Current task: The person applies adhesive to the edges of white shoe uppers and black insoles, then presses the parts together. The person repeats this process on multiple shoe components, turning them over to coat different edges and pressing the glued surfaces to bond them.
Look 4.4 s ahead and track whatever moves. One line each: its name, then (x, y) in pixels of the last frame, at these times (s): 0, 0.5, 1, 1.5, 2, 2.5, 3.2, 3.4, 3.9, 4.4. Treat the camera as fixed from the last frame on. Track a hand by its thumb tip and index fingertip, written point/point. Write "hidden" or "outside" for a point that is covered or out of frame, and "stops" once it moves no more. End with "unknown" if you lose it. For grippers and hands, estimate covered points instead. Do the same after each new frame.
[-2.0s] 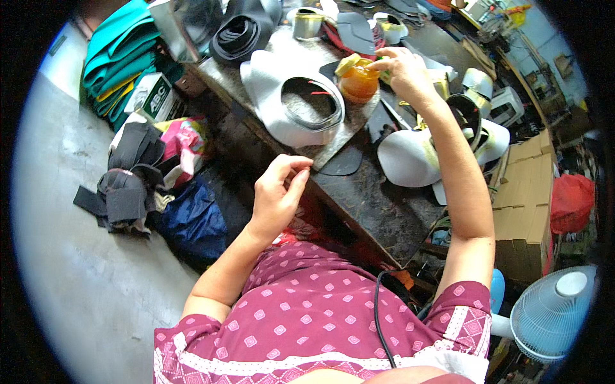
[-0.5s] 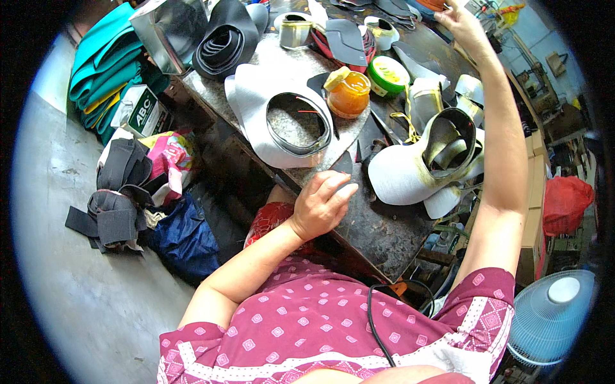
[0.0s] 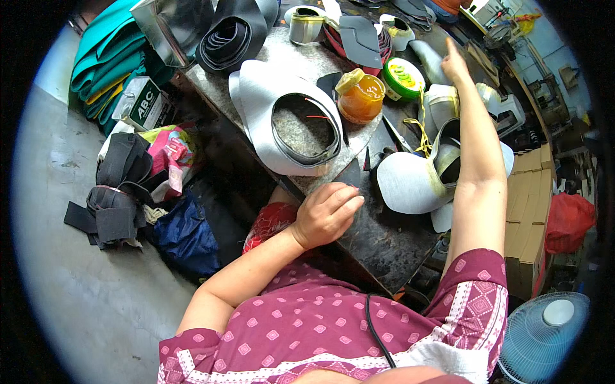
white shoe upper with black lining: (264, 117) (264, 117) (264, 117) (264, 117) (297, 139) (312, 163) (273, 217) (264, 274) (305, 251) (310, 255)
left hand: (350, 211)/(361, 199) (349, 208)/(360, 197) (348, 208)/(360, 198) (290, 196)/(283, 169) (289, 195)/(288, 168) (305, 189)/(315, 164) (180, 305)/(257, 312) (235, 303)/(264, 277) (284, 242)/(305, 235) (294, 235)/(315, 229)
right hand: (445, 64)/(449, 37) (471, 77)/(484, 62) (407, 35)/outside (331, 171)/(337, 130) (326, 180)/(369, 102) (353, 203)/(387, 144) (411, 256)/(435, 220) (364, 284)/(364, 244) (364, 323)/(335, 254) (359, 322)/(312, 267)

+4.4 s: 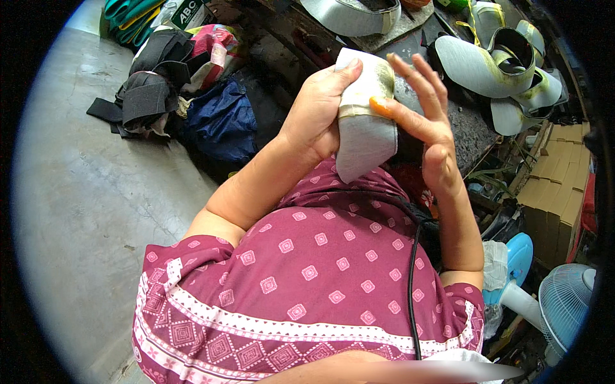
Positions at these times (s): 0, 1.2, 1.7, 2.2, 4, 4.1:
white shoe upper with black lining: (366, 117) (371, 102) (347, 99) (325, 70) (387, 88) (385, 89)
left hand: (356, 60)/(378, 65) (363, 55)/(379, 60) (327, 48)/(356, 57) (297, 59)/(322, 37) (374, 45)/(391, 37) (376, 45)/(393, 38)
right hand: (441, 152)/(376, 94) (410, 111)/(393, 51) (382, 120)/(368, 48) outside (457, 81)/(410, 20) (455, 83)/(413, 23)

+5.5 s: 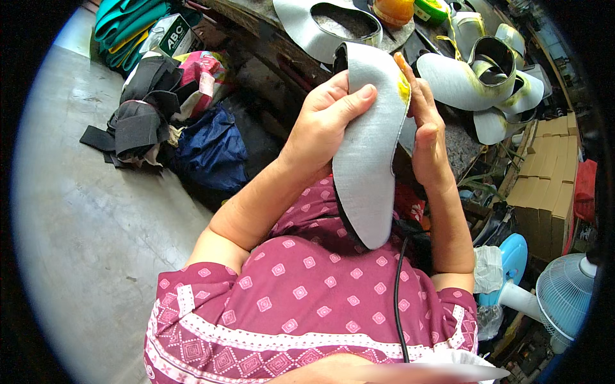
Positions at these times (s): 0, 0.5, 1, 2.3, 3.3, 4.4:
white shoe upper with black lining: (370, 139) (362, 128) (368, 129) (377, 128) (379, 106) (334, 93)
left hand: (370, 87)/(385, 79) (357, 70)/(371, 64) (355, 77)/(373, 67) (365, 81)/(378, 72) (302, 49)/(378, 60) (296, 70)/(323, 61)
right hand: (432, 130)/(399, 60) (392, 152)/(376, 111) (397, 162)/(393, 104) (393, 168)/(397, 113) (415, 143)/(413, 101) (414, 13)/outside

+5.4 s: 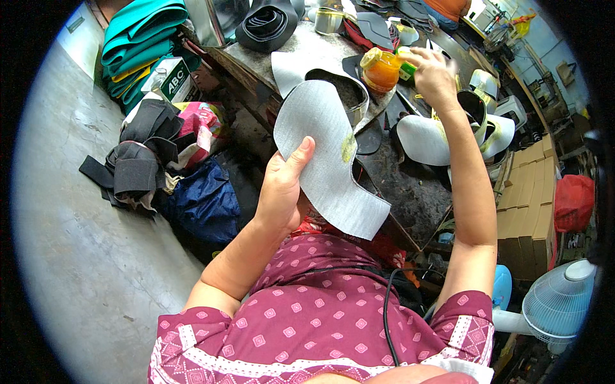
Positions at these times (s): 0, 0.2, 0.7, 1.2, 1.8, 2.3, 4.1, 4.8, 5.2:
white shoe upper with black lining: (327, 158) (332, 162) (332, 153) (335, 158) (343, 144) (346, 153) (320, 168) (335, 153) (345, 167)
left hand: (307, 140)/(319, 129) (309, 138)/(322, 128) (308, 128)/(321, 116) (318, 129)/(329, 116) (317, 126)/(341, 117) (325, 129)/(343, 119) (302, 161)/(311, 138) (319, 138)/(334, 128) (326, 146)/(346, 134)
right hand: (417, 68)/(400, 61) (426, 59)/(412, 50) (456, 115)/(384, 95) (378, 213)/(354, 156) (371, 191)/(365, 160) (361, 219)/(360, 148) (416, 72)/(399, 63) (460, 126)/(380, 101) (410, 159)/(356, 121)

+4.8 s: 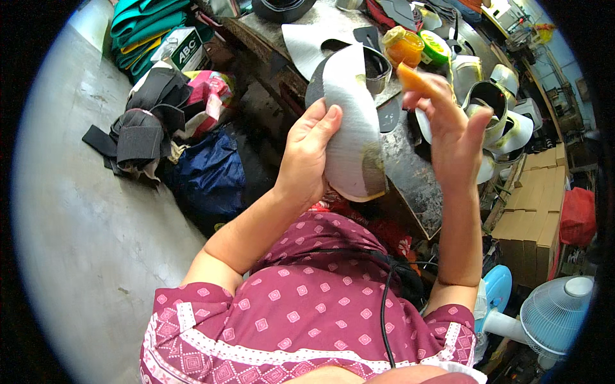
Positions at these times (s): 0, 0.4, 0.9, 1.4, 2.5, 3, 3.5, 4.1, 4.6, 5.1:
white shoe upper with black lining: (353, 125) (363, 140) (364, 143) (372, 134) (436, 69) (453, 39) (479, 60) (502, 73) (440, 35) outside
left hand: (336, 108)/(352, 99) (344, 116)/(366, 105) (354, 116)/(375, 113) (361, 106)/(378, 97) (424, 77)/(428, 54) (444, 48)/(424, 11) (455, 68)/(450, 51) (485, 116)/(505, 114) outside unknown
right hand: (487, 111)/(403, 76) (433, 138)/(376, 94) (458, 145)/(372, 118) (476, 177)/(377, 167) (530, 135)/(520, 95) (494, 112)/(507, 92) (514, 101)/(553, 102) (525, 97)/(561, 94) (506, 65)/(509, 49) (436, 51)/(417, 41)

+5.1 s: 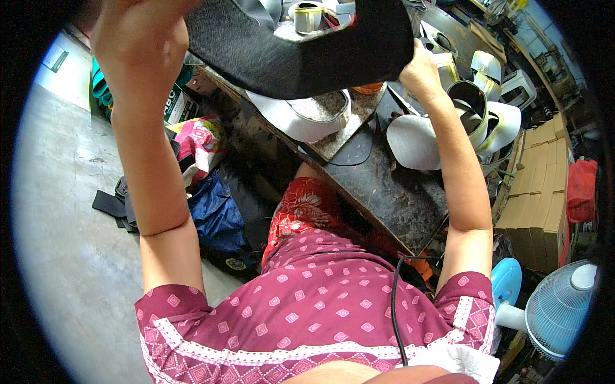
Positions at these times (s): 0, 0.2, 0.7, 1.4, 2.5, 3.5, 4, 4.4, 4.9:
white shoe upper with black lining: (274, 65) (233, 71) (218, 134) (259, 111) (288, 134) (292, 139) (292, 137) (287, 141) (299, 158)
right hand: (402, 59)/(381, 52) (397, 57)/(377, 53) (406, 58)/(385, 49) (422, 62)/(412, 38) (386, 148)/(357, 126) (383, 160)/(349, 141) (386, 121)/(364, 106) (389, 127)/(360, 102) (393, 130)/(363, 111)

